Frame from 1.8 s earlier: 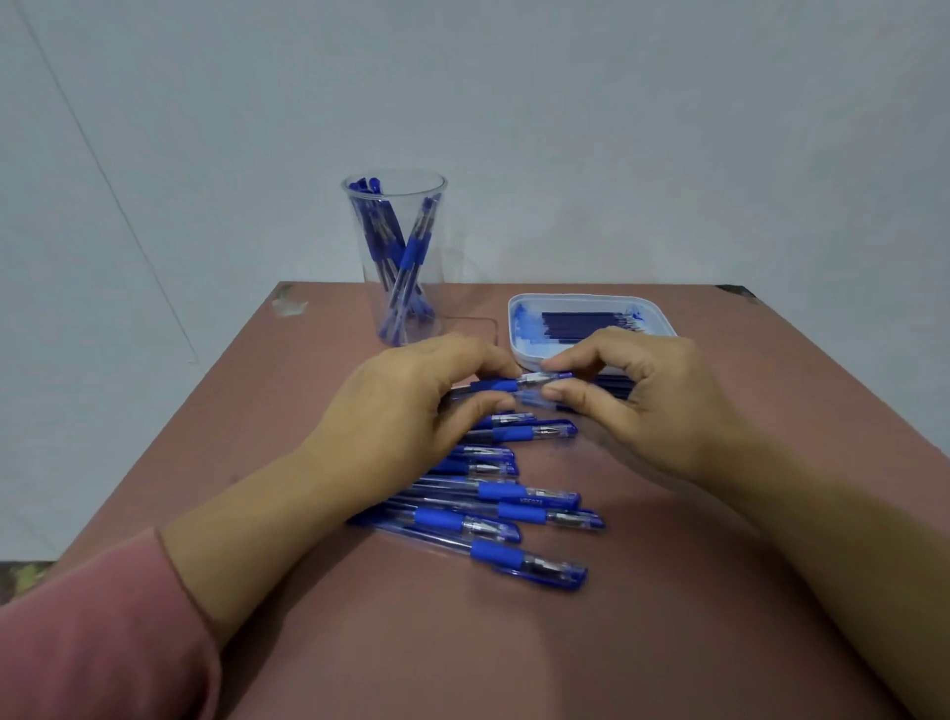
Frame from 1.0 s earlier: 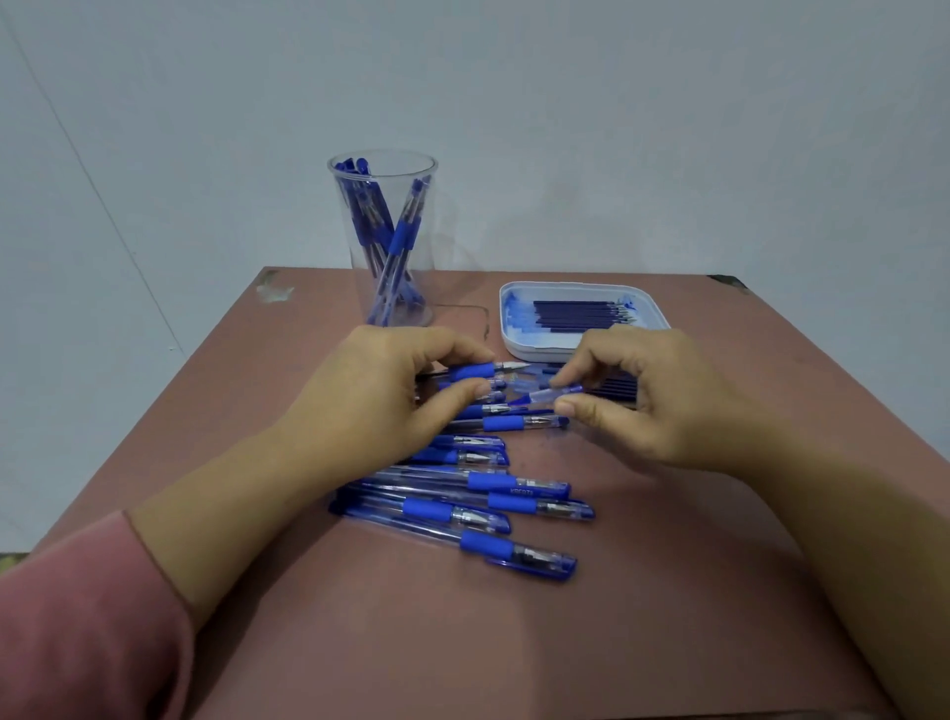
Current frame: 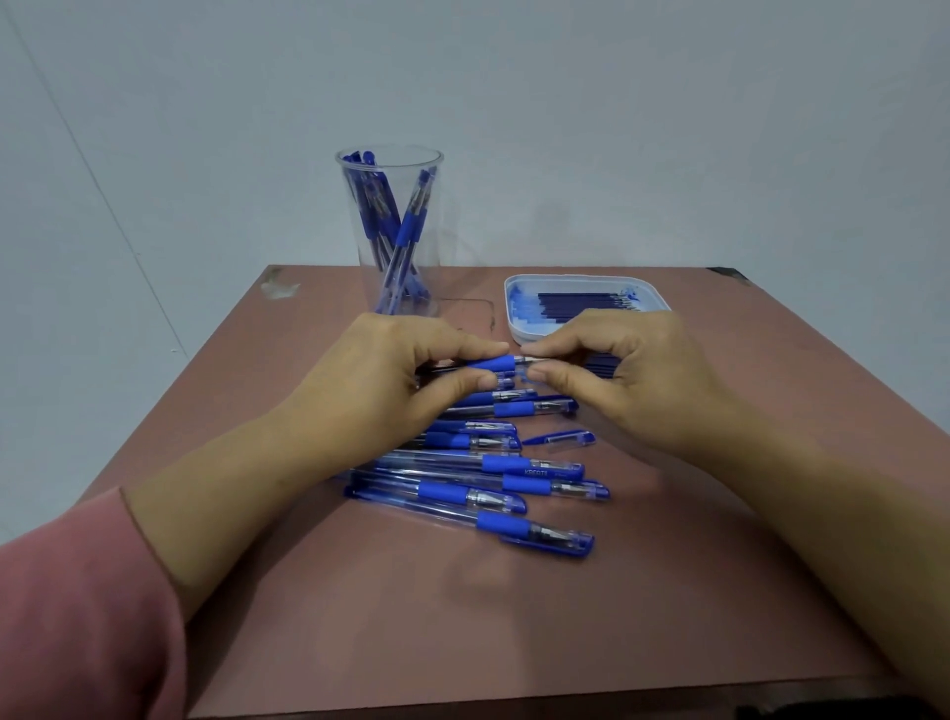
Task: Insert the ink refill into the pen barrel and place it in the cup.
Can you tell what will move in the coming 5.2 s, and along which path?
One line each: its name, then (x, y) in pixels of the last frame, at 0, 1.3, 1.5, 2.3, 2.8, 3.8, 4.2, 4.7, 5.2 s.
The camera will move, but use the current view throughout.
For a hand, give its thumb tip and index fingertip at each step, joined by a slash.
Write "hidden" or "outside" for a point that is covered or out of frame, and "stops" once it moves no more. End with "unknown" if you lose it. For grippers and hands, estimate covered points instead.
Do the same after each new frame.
silver pen tip cone: (530, 361) (529, 368) (528, 361) (545, 360) (570, 420) stops
blue ink refill: hidden hidden hidden hidden (527, 362) (528, 366) (525, 367) (612, 344) (607, 357)
left hand: (498, 377)/(521, 338) (493, 381)/(514, 338) (496, 380)/(517, 337) (492, 374)/(510, 338) (486, 381)/(504, 341) (486, 382)/(507, 347) (487, 385)/(511, 349) (480, 366)/(492, 331) (478, 370)/(491, 334)
right hand: (528, 370)/(518, 351) (521, 373)/(524, 361) (527, 358)/(527, 361) (537, 367)/(537, 355) (564, 412)/(542, 419) (539, 373)/(521, 356) (536, 374)/(514, 350) (598, 350)/(584, 337) (587, 368)/(567, 355)

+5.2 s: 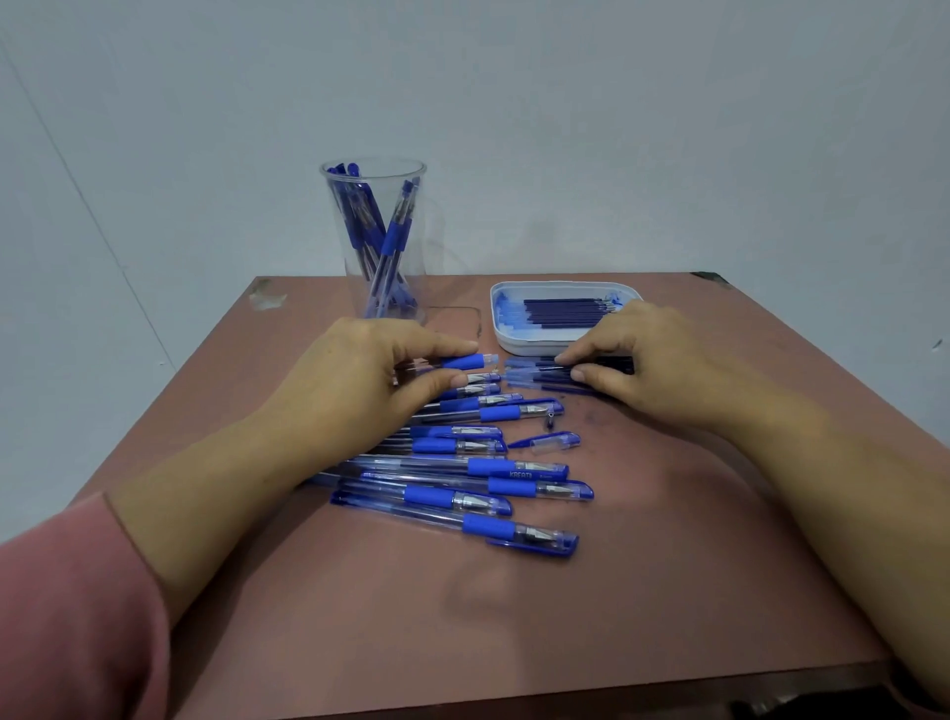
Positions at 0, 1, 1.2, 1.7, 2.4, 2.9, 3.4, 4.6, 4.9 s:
blue ink refill: hidden (564, 324) (564, 325) (564, 324) (586, 350) (571, 351) (564, 358) (524, 356) (516, 355)
right hand: (571, 371)/(552, 359) (562, 334)/(552, 324) (561, 335)/(551, 322) (560, 335)/(552, 323) (583, 359)/(563, 341) (571, 356)/(546, 341) (554, 373)/(542, 349) (552, 365)/(539, 346) (544, 364)/(526, 332)

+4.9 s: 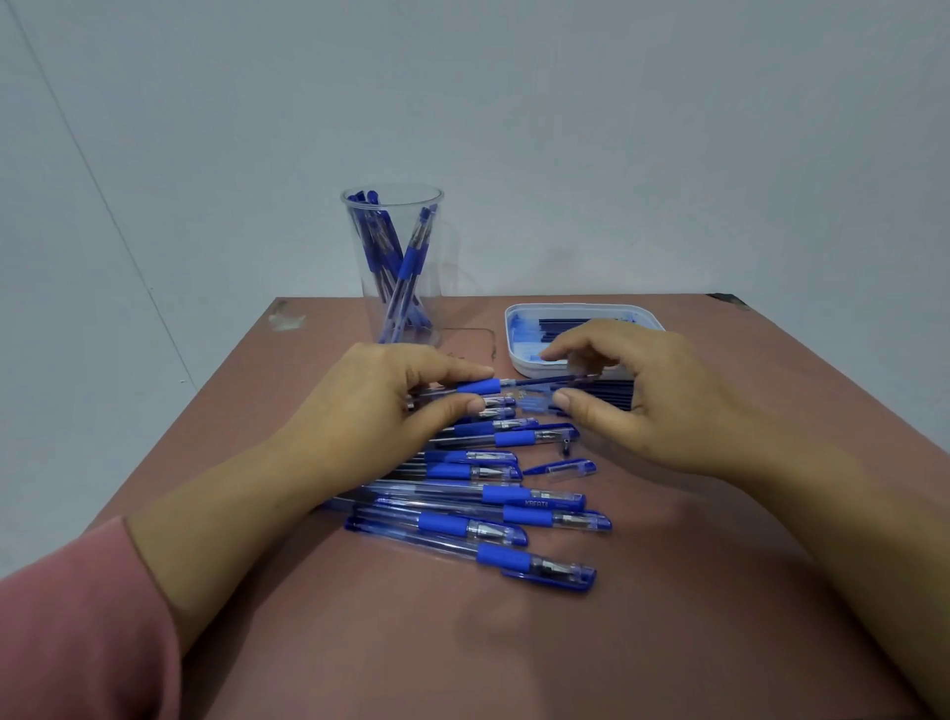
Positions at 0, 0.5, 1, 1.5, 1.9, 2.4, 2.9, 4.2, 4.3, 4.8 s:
silver pen tip cone: (566, 445) (566, 445) (566, 445) (561, 404) (544, 385) (530, 390) (527, 395) (533, 392) (534, 391) (522, 383)
blue ink refill: (531, 382) (491, 389) (455, 385) (453, 389) hidden hidden hidden hidden hidden hidden
left hand: (485, 401)/(499, 365) (492, 405)/(505, 370) (480, 394)/(496, 360) (481, 400)/(497, 363) (494, 408)/(514, 374) (494, 407)/(514, 371) (496, 410)/(516, 373) (497, 408)/(520, 372) (497, 408)/(519, 370) (486, 402)/(501, 365)
right hand: (560, 391)/(542, 358) (550, 388)/(547, 383) (573, 406)/(544, 400) (559, 412)/(550, 406) (546, 396)/(544, 384) (520, 406)/(512, 378) (523, 393)/(512, 384) (525, 399)/(519, 383) (524, 398)/(520, 384) (560, 479)/(543, 444)

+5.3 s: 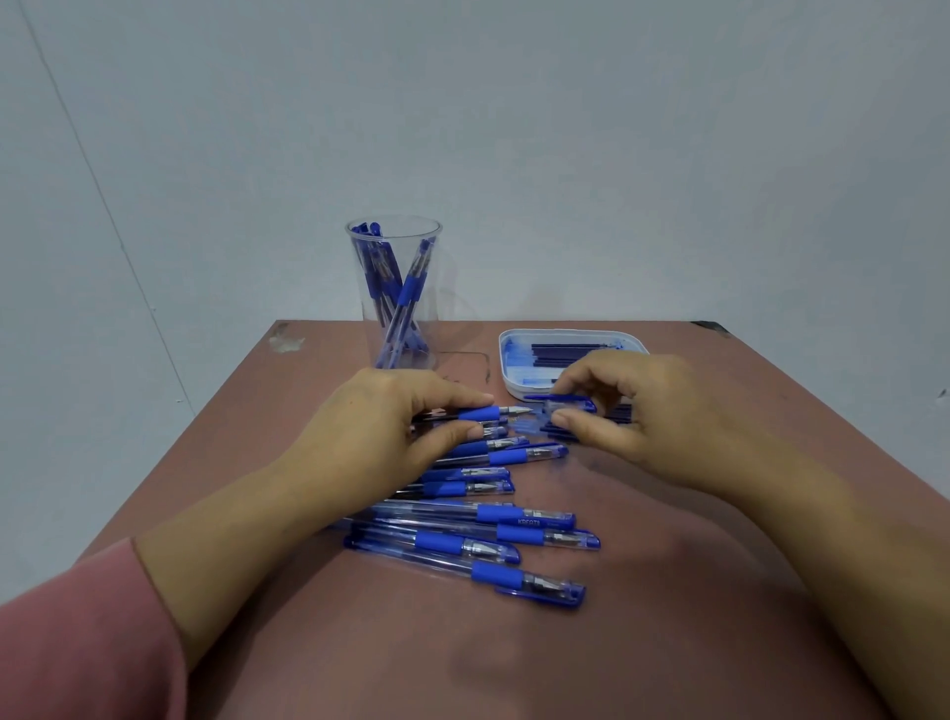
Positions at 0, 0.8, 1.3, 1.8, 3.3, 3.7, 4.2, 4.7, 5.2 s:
clear pen with blue grip: (436, 416) (435, 416) (443, 422) (509, 387) (392, 289) hidden hidden hidden hidden
clear pen with blue grip: (466, 459) (466, 459) (466, 459) (466, 459) (466, 459) (468, 461) (474, 422) (461, 409) (457, 414)
clear pen cap with blue clip: (563, 401) (555, 402) (533, 415) (586, 367) hidden hidden hidden hidden hidden
silver pen tip cone: (517, 411) (517, 411) (522, 415) (575, 370) hidden hidden hidden hidden hidden
clear pen cap with blue clip: (548, 453) (548, 453) (548, 453) (548, 453) (548, 453) (550, 451) (559, 409) (545, 393) (536, 401)
silver pen tip cone: hidden hidden hidden hidden hidden hidden (545, 410) (532, 396) (526, 404)
left hand: (484, 427)/(499, 393) (488, 426)/(501, 390) (491, 431)/(501, 391) (499, 450)/(463, 362) (501, 498)/(468, 410) (500, 494)/(469, 406) (514, 454)/(491, 376) (510, 414)/(521, 384) (496, 415)/(525, 388)
right hand: (552, 416)/(555, 401) (548, 409)/(541, 394) (516, 420)/(508, 396) (566, 379)/(564, 364) (525, 346)/(516, 330) (535, 464)/(525, 441) (549, 410)/(542, 415) (537, 400)/(534, 382) (536, 399)/(536, 395)

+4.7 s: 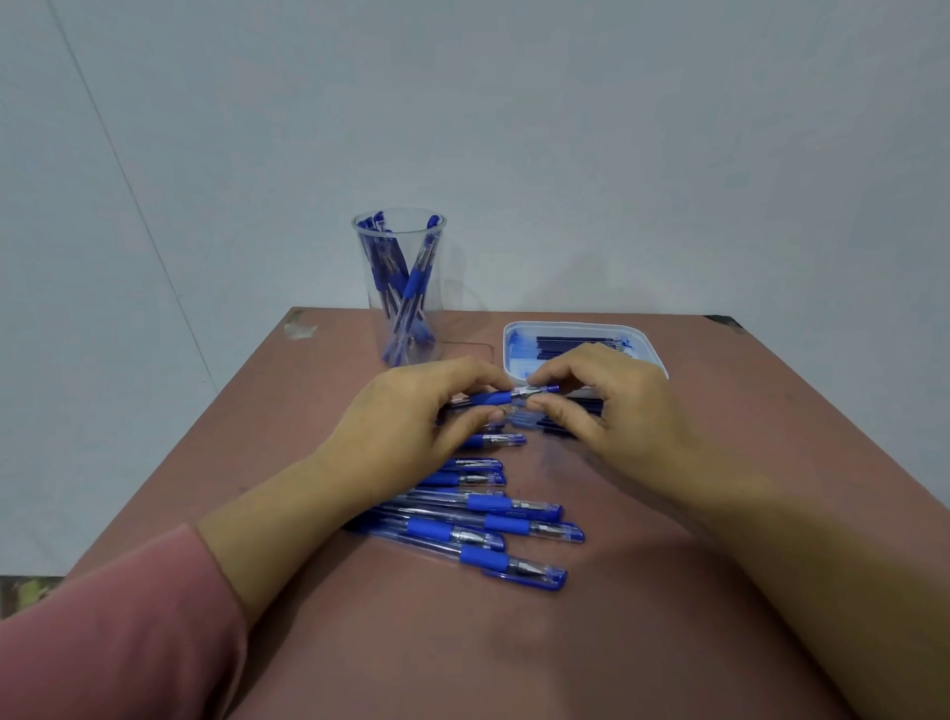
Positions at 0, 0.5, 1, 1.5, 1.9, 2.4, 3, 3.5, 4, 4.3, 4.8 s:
clear pen with blue grip: (453, 404) (450, 408) (425, 406) (428, 408) (433, 415) (433, 413) (436, 417) (435, 416) (423, 403) (422, 404) (433, 413)
clear pen cap with blue clip: (536, 390) (528, 398) (558, 398) (543, 465) stops
silver pen tip cone: (524, 392) (518, 399) (496, 395) (504, 403) (508, 410) (507, 410) (509, 414) (508, 412) (542, 414) (531, 453) (527, 453)
left hand: (501, 409)/(514, 380) (489, 409)/(518, 384) (465, 409)/(499, 391) (470, 413)/(489, 378) (477, 423)/(499, 387) (481, 424)/(501, 391) (480, 425)/(504, 393) (479, 425)/(501, 390) (465, 408)/(481, 377) (463, 413)/(480, 382) (479, 421)/(499, 389)
right hand: (529, 396)/(527, 378) (527, 395)/(529, 391) (568, 391)/(569, 388) (544, 476)/(548, 457) (506, 413)/(503, 411) (507, 414)/(502, 404) (502, 416)/(503, 408) (497, 425)/(501, 397) (541, 413)/(528, 408) (530, 447)/(506, 449) (506, 419)/(500, 396)

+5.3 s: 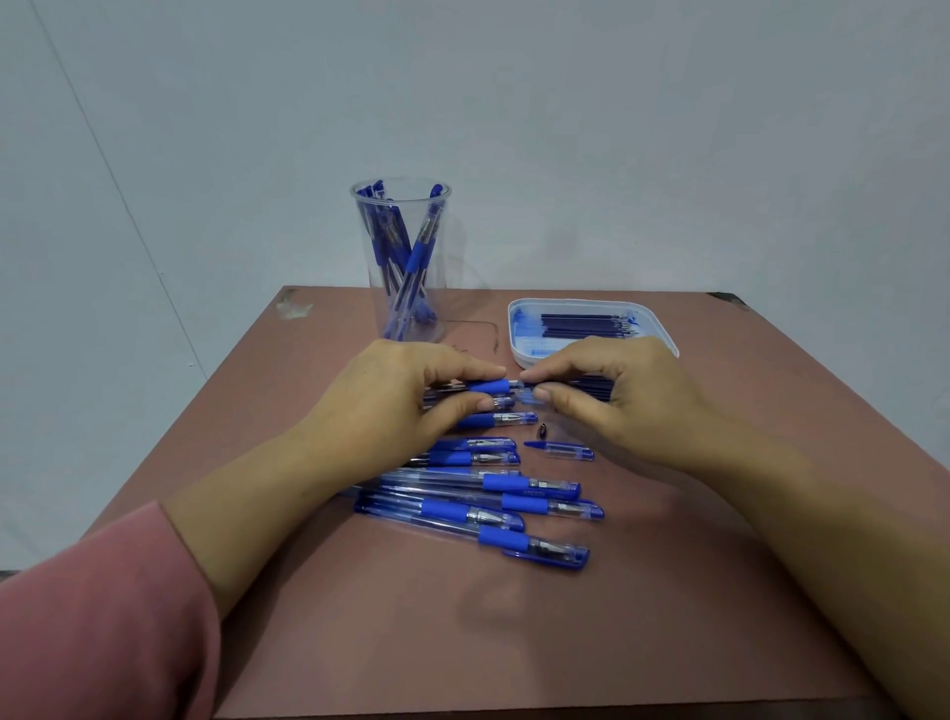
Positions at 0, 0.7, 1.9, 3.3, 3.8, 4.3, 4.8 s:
clear pen with blue grip: (444, 387) (443, 392) (429, 374) (425, 370) (433, 374) (433, 373) (440, 385)
blue ink refill: hidden hidden (590, 334) (597, 332) (589, 373) (580, 376) (554, 380)
left hand: (492, 399)/(510, 365) (486, 404)/(510, 370) (473, 381)/(488, 346) (467, 378)/(482, 345) (470, 383)/(483, 348) (477, 381)/(490, 348) (485, 395)/(498, 359)
right hand: (537, 390)/(518, 374) (539, 393)/(516, 375) (593, 336)/(576, 319) (596, 346)/(576, 328) (581, 382)/(569, 361) (572, 386)/(560, 364) (550, 398)/(531, 356)

